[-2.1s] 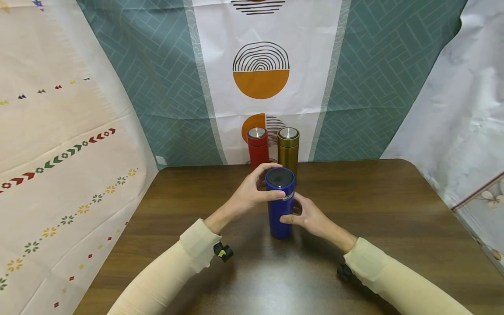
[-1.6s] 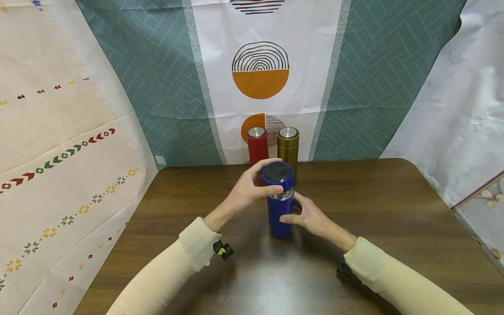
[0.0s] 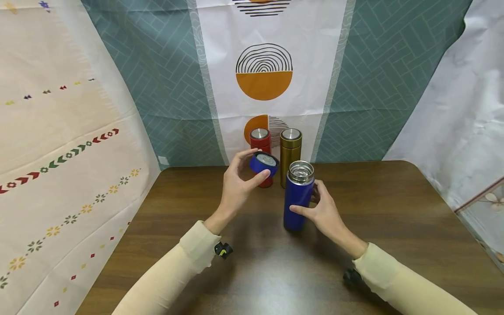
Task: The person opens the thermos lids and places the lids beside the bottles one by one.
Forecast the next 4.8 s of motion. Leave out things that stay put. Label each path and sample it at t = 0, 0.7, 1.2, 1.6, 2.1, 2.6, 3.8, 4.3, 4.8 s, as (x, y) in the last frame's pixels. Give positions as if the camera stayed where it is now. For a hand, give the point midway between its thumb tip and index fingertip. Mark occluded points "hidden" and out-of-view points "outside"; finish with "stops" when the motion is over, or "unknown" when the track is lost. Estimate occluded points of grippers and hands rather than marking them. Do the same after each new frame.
blue thermos bottle: (298, 198) (343, 167) (371, 156) (380, 152) (387, 151) (389, 154) stops
blue thermos lid: (265, 164) (304, 165) (331, 163) (340, 160) (351, 158) (350, 162) (354, 175) (355, 175) (351, 178)
left hand: (261, 160) (301, 163) (329, 161) (340, 159) (350, 157) (349, 161) (353, 174) (353, 164) (350, 162)
right hand: (296, 194) (343, 165) (370, 152) (380, 148) (387, 147) (388, 149) (387, 153) (403, 146) (380, 148)

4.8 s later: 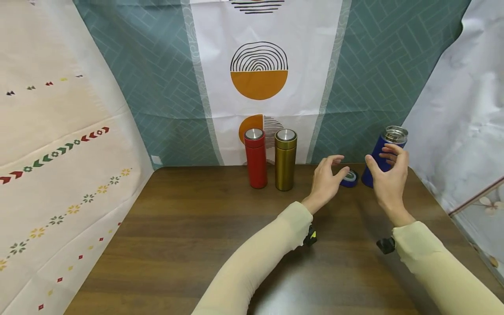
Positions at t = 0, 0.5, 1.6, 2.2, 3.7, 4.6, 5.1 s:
red thermos bottle: (257, 164) (257, 164) (257, 164) (257, 164) (257, 165) (257, 171) (266, 185)
red thermos lid with silver top: (254, 137) (254, 137) (254, 137) (254, 137) (254, 138) (256, 141) (264, 153)
left hand: (344, 162) (325, 163) (251, 161) (243, 154) (254, 151) (256, 158) (263, 171)
right hand: (375, 149) (351, 155) (287, 176) (275, 169) (268, 161) (274, 158) (277, 164)

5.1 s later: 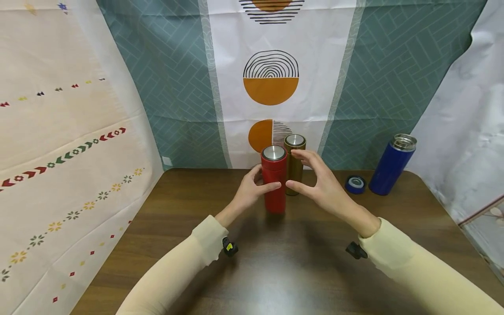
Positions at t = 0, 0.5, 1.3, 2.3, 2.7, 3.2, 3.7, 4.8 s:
red thermos bottle: (275, 188) (285, 203) (289, 212) (290, 215) (291, 215) (290, 215) (290, 216) hidden
red thermos lid with silver top: (274, 157) (286, 173) (292, 182) stops
left hand: (273, 174) (284, 188) (289, 197) (290, 202) stops
right hand: (288, 167) (294, 174) (291, 179) (287, 185) (286, 186) (289, 184) stops

